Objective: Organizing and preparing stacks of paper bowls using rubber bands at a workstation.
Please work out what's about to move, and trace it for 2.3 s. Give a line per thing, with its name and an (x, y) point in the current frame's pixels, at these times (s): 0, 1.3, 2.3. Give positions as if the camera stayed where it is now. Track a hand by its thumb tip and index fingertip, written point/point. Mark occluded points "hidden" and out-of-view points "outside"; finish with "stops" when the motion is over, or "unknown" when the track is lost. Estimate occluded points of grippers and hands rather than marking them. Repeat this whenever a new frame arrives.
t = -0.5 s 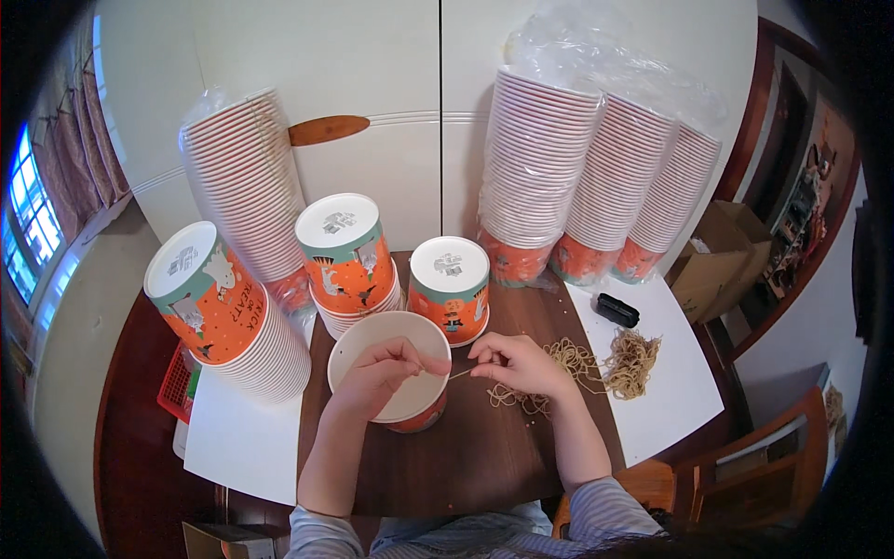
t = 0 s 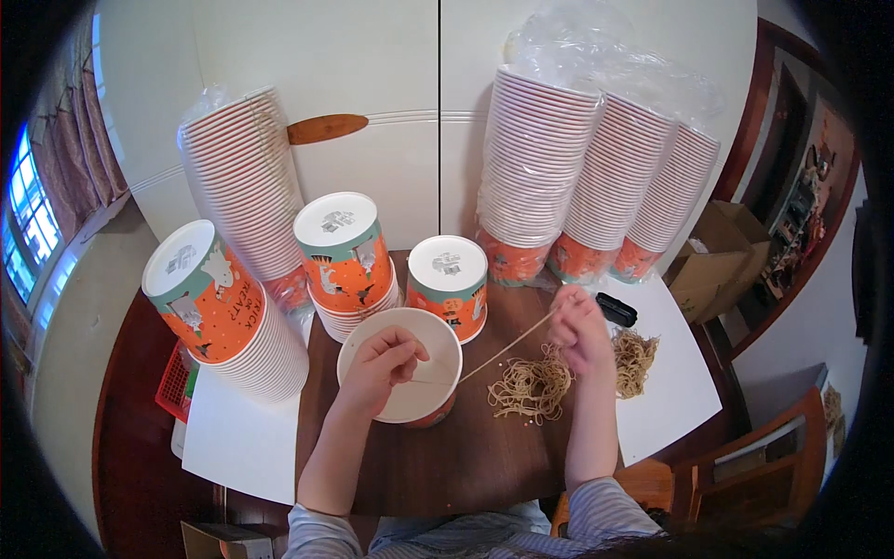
open orange paper bowl: (401, 368) (385, 359) (385, 360)
single tan string: (496, 355) (451, 380) (445, 368)
left hand: (410, 343)/(412, 348) (438, 360)/(445, 350) (439, 366)/(441, 364)
right hand: (566, 304)/(561, 297) (464, 387)/(463, 386) (453, 377)/(451, 366)

